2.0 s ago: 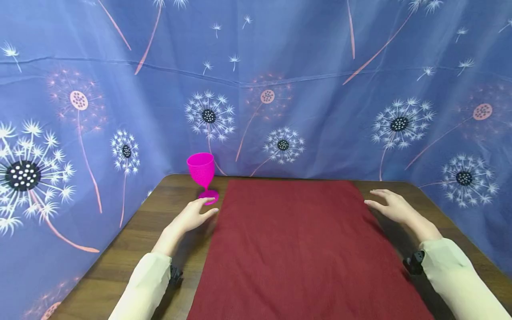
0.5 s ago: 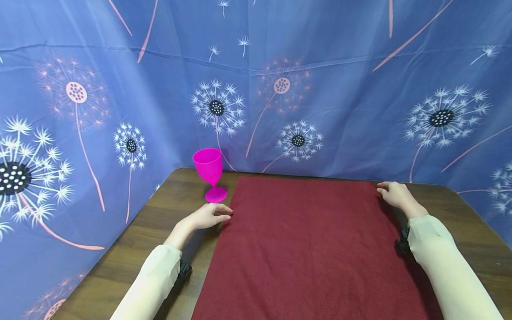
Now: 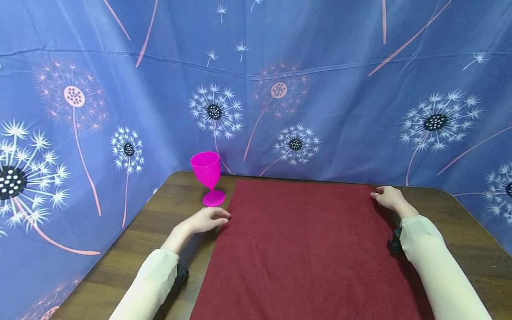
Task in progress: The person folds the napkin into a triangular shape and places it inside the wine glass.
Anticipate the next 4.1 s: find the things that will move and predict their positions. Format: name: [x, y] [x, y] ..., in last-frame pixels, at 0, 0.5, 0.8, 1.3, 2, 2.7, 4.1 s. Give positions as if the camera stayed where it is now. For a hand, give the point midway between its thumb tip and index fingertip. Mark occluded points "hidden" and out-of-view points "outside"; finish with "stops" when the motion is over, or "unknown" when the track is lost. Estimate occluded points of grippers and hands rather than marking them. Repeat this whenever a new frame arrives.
dark red cloth napkin: [309, 251] [308, 251] [308, 253] [309, 255] [312, 259] [312, 265] [310, 270]
left hand: [232, 220] [231, 219] [231, 219] [230, 221] [231, 224] [231, 227] [230, 232]
right hand: [383, 192] [379, 185] [374, 184] [373, 183] [372, 186] [371, 193] [358, 199]

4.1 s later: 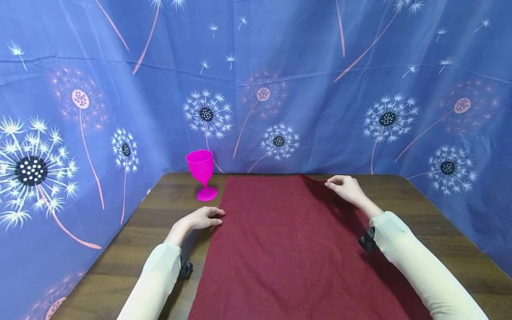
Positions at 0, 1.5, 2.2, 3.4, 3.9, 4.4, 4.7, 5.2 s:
right hand: [333, 183] [326, 199] [320, 205] [311, 217] [310, 226] [313, 224] [316, 219] [318, 213]

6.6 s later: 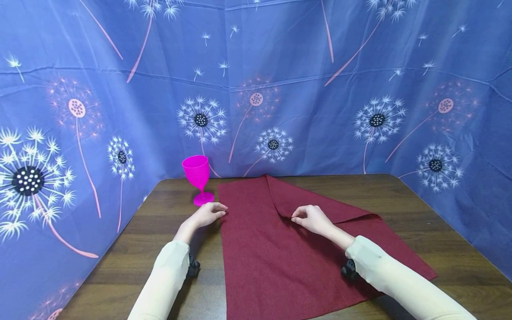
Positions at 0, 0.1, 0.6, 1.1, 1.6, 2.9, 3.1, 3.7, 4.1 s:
dark red cloth napkin: [299, 244] [299, 244] [299, 245] [299, 244] [299, 241] [299, 238] [300, 238] [298, 235] [299, 233]
right hand: [298, 221] [298, 222] [297, 229] [302, 227] [306, 220] [308, 221] [309, 223] [310, 217] [310, 214]

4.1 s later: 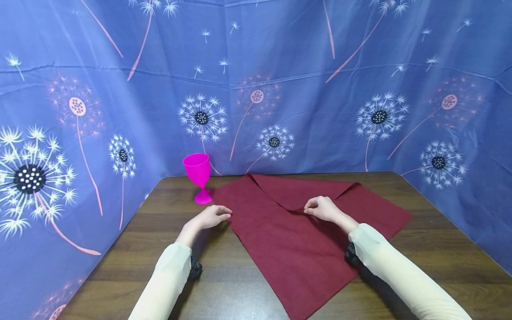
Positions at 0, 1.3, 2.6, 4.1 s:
right hand: [311, 212] [307, 218] [301, 214] [294, 212]

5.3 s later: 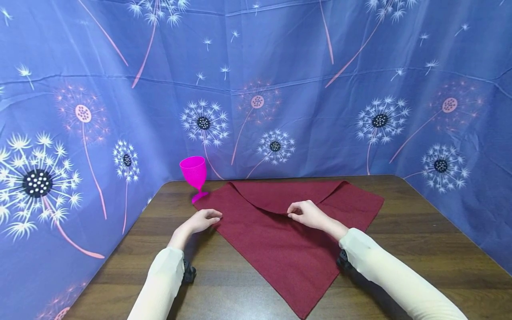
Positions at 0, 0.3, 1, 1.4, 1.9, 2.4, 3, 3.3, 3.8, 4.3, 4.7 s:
dark red cloth napkin: [290, 231] [291, 232] [288, 233] [286, 233] [285, 229] [287, 230] [286, 226] stops
right hand: [294, 217] [297, 221] [296, 228] [297, 232] [296, 240] [298, 247] [297, 242] [296, 239] [295, 237] [296, 240] [297, 245]

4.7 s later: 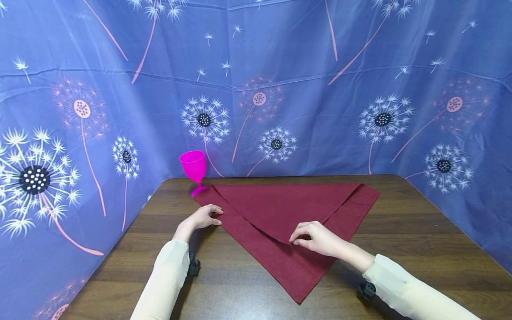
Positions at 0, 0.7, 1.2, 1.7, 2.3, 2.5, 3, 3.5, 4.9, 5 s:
right hand: [298, 244] [300, 257] [300, 255] [298, 248] [298, 249] [298, 249] [298, 253] [299, 261] [301, 279] [302, 280]

